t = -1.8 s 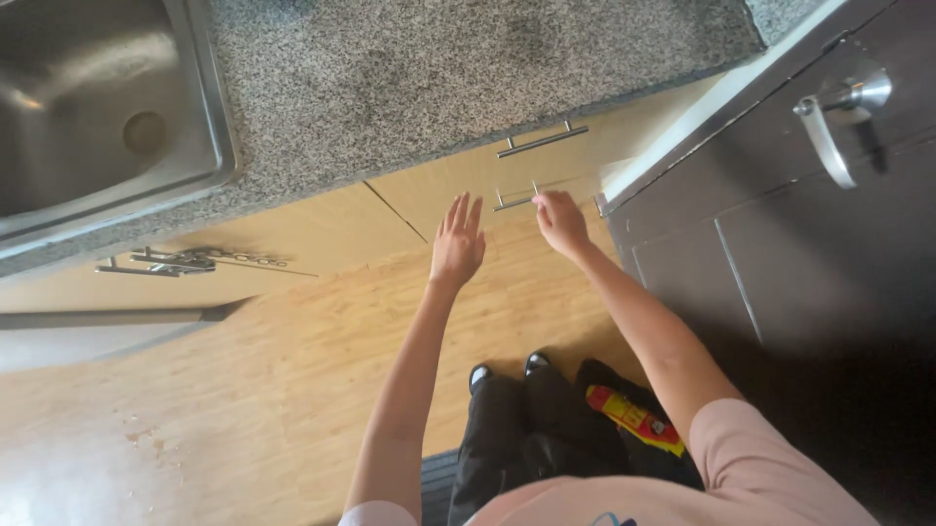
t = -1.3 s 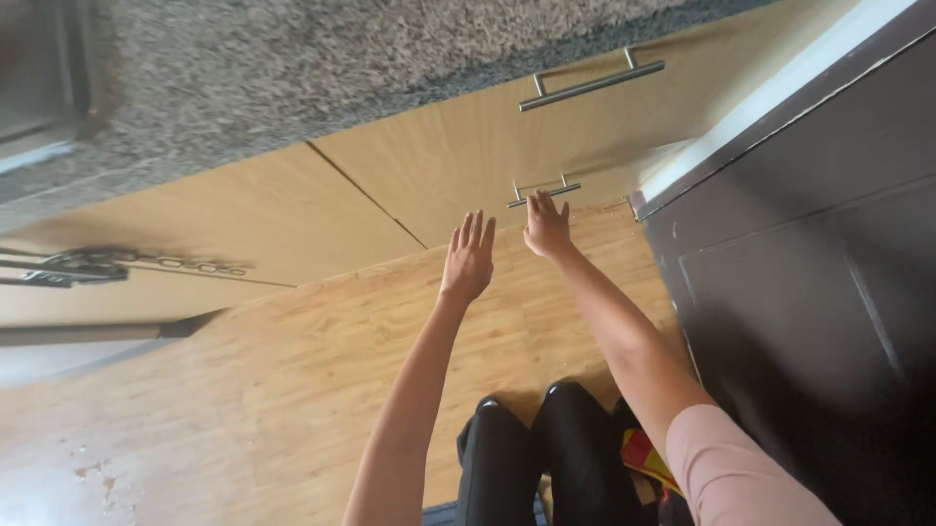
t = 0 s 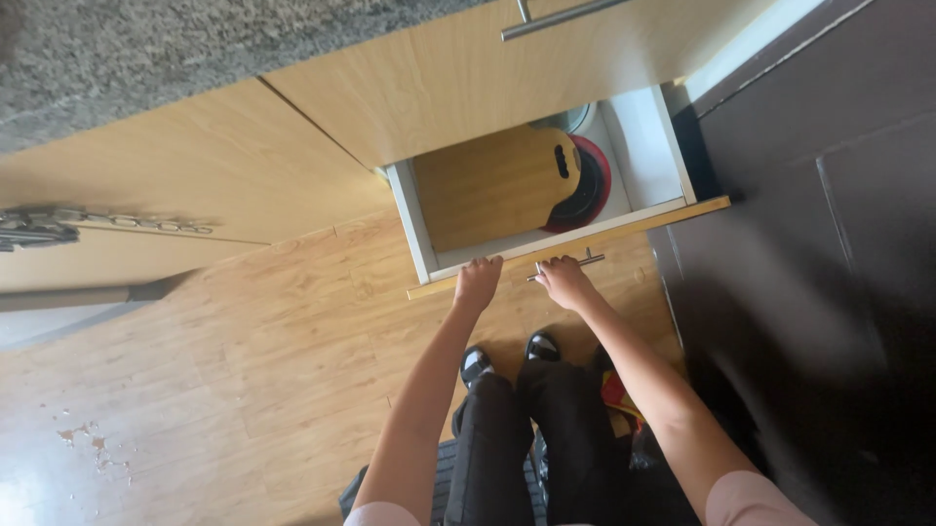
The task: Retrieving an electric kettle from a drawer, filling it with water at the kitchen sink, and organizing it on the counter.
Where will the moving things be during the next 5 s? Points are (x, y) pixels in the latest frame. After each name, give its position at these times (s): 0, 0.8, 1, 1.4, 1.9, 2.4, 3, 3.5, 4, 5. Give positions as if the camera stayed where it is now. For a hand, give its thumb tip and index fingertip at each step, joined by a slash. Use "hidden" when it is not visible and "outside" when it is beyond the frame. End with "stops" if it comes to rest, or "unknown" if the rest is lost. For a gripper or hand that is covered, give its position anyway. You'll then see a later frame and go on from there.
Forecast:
wooden drawer with metal bar handle: (567, 245) (580, 278) (575, 278) (596, 310) stops
white electric kettle: hidden (425, 146) (425, 146) (425, 146) (412, 147) (431, 162) (494, 200) (510, 228) (504, 217) (527, 230)
left hand: (489, 270)/(491, 265) (508, 306)/(511, 299) (513, 315)/(506, 298) (456, 224)/(446, 217) (419, 157)/(387, 153) (440, 182)/(413, 174) (510, 230)/(472, 222) (519, 258)/(465, 208) (501, 249)/(466, 183) (468, 188)/(429, 193)
right hand: (536, 277)/(545, 274) (555, 309)/(561, 302) (553, 312)/(556, 299) (479, 218)/(485, 207) (417, 115)/(435, 104) (425, 131)/(435, 117) (496, 169)/(499, 172) (539, 204)/(540, 204) (528, 245)/(529, 204) (549, 244)/(550, 228)

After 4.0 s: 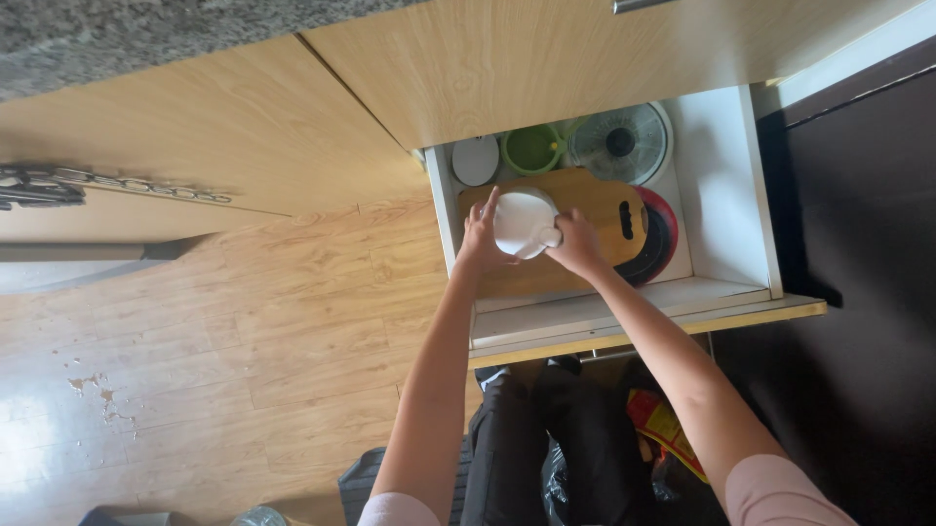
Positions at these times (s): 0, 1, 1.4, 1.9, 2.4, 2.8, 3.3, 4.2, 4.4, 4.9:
white electric kettle: (524, 224) (547, 242) (542, 250) (547, 251) (568, 262) (580, 306) (666, 1) outside outside outside
round white kettle base with cord: (475, 161) (475, 161) (479, 178) (483, 182) (492, 223) (445, 294) hidden hidden hidden outside
left hand: (517, 260)/(489, 184) (489, 186)/(446, 186) (485, 181)/(458, 195) (478, 183)/(469, 187) (482, 226)/(479, 231) (435, 288)/(442, 279) (134, 336)/(177, 289) outside outside outside
right hand: (546, 258)/(553, 215) (569, 262)/(572, 245) (573, 269)/(571, 256) (569, 270)/(575, 257) (590, 287)/(601, 276) (645, 373)/(643, 340) unknown

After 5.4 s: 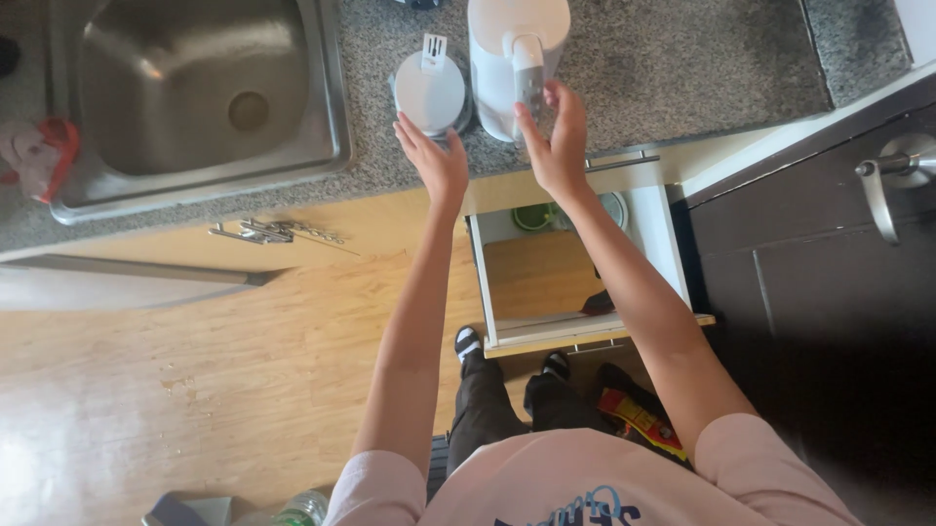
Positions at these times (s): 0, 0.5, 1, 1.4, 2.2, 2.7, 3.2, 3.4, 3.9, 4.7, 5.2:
wooden drawer with metal bar handle: (597, 335) (597, 335) (597, 335) (597, 339) (575, 289) (545, 244) (534, 234) (561, 210) stops
white electric kettle: (516, 61) (438, 147) (438, 147) (438, 147) (438, 147) (438, 147) (438, 147) (438, 147) (438, 147) (546, 66) (563, 90)
left hand: (451, 132)/(397, 113) (537, 282)/(537, 246) (541, 338)/(553, 318) (539, 353)/(549, 336) (513, 302)/(520, 284) (494, 275)/(504, 255) (490, 264)/(496, 245) (500, 259)/(510, 240) (521, 254)/(537, 227) (476, 113)/(450, 42) (520, 128)/(483, 19)
right hand: (519, 109)/(545, 88) (572, 281)/(584, 258) (588, 355)/(580, 314) (586, 351)/(581, 327) (560, 307)/(560, 304) (538, 257)/(538, 255) (538, 245)/(535, 241) (542, 254)/(542, 240) (531, 235)/(532, 224) (552, 66)/(590, 27) (636, 23)/(628, 55)

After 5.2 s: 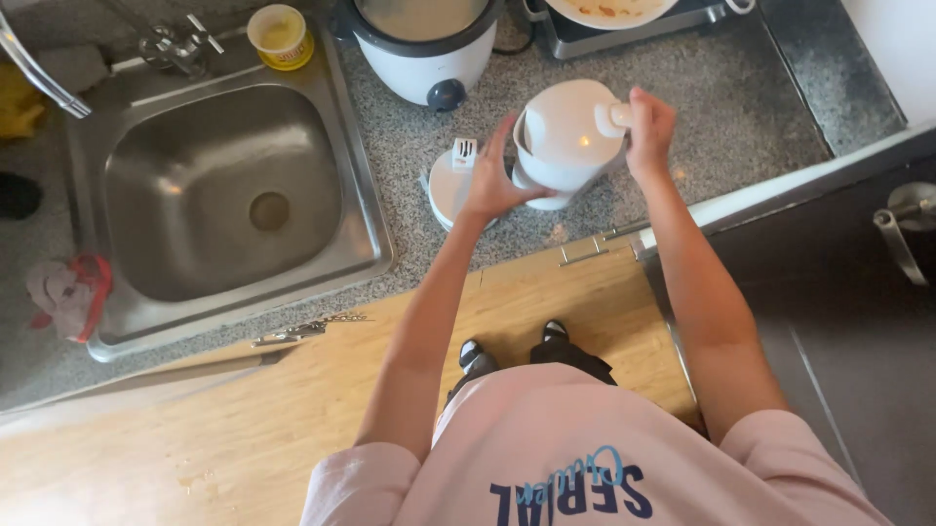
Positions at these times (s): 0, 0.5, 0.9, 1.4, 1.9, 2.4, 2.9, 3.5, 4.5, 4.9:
white electric kettle: (567, 142) (546, 152) (543, 153) (545, 150) (544, 150) (535, 153) (529, 152) (532, 156) (394, 146) (312, 183)
left hand: (552, 197)/(509, 111) (563, 205)/(524, 130) (562, 207)/(523, 131) (565, 204)/(523, 126) (563, 203)/(523, 130) (543, 204)/(508, 141) (542, 204)/(506, 145) (546, 211)/(500, 146) (288, 212)/(263, 189) (279, 240)/(279, 220)
right hand: (638, 94)/(634, 119) (583, 122)/(594, 130) (584, 122)/(588, 126) (584, 125)/(587, 123) (585, 106)/(597, 128) (596, 166)/(586, 125) (577, 169)/(589, 122) (583, 150)/(588, 120) (359, 155)/(377, 133) (293, 210)/(306, 211)

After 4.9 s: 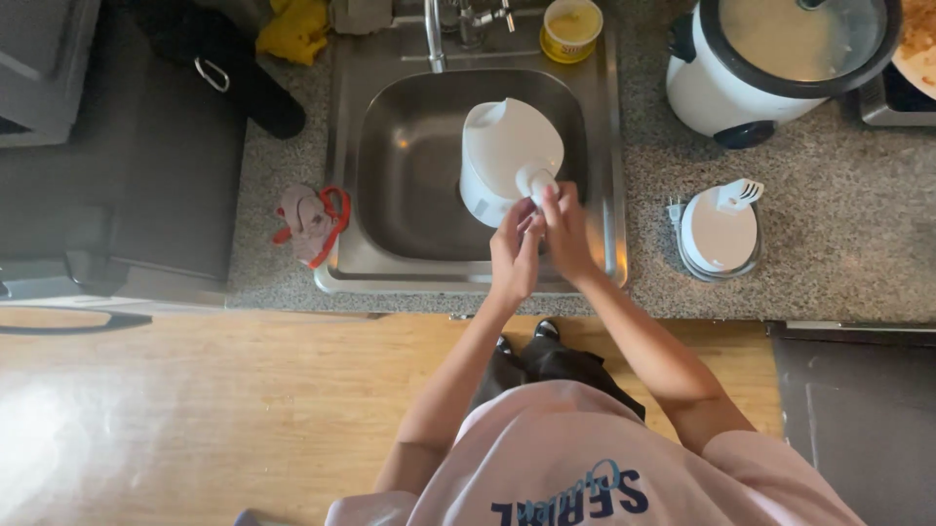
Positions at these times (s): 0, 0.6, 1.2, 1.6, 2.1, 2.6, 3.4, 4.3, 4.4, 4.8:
white electric kettle: (509, 161) (507, 146) (471, 148) (473, 150) (470, 149) (463, 140) (460, 147) (458, 161) stops
chrome faucet handle: (506, 13) (506, 13) (506, 13) (506, 13) (506, 13) (506, 13) (514, 52) stops
left hand: (538, 218)/(533, 198) (496, 180)/(488, 185) (437, 173)/(429, 154) (436, 162)/(434, 154) (435, 160)/(434, 157) (427, 153)/(425, 148) (419, 170)/(418, 145) (419, 180)/(419, 158) stops
right hand: (548, 192)/(544, 194) (514, 230)/(501, 196) (512, 175)/(517, 183) (471, 181)/(493, 185) (476, 176)/(482, 176) (501, 111)/(511, 115) (511, 52)/(513, 55) (514, 68)/(529, 46) stops

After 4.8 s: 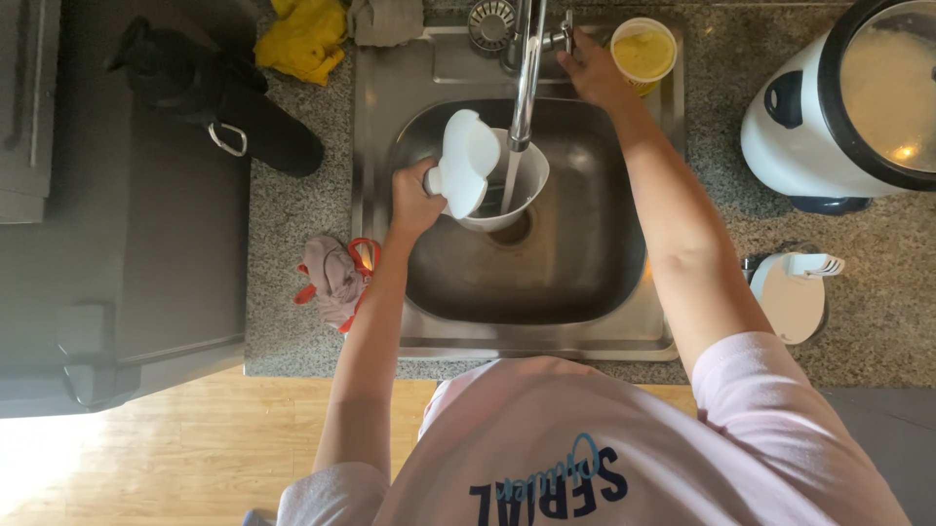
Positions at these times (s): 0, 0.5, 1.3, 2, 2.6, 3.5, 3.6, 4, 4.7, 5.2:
right hand: (557, 56)/(570, 25) (559, 57)/(574, 24) (557, 57)/(572, 24) (557, 56)/(572, 21) (558, 57)/(573, 24) (553, 55)/(558, 47) (552, 51)/(555, 54) (552, 47)/(563, 64) (557, 38)/(562, 58) (601, 86)/(589, 90)

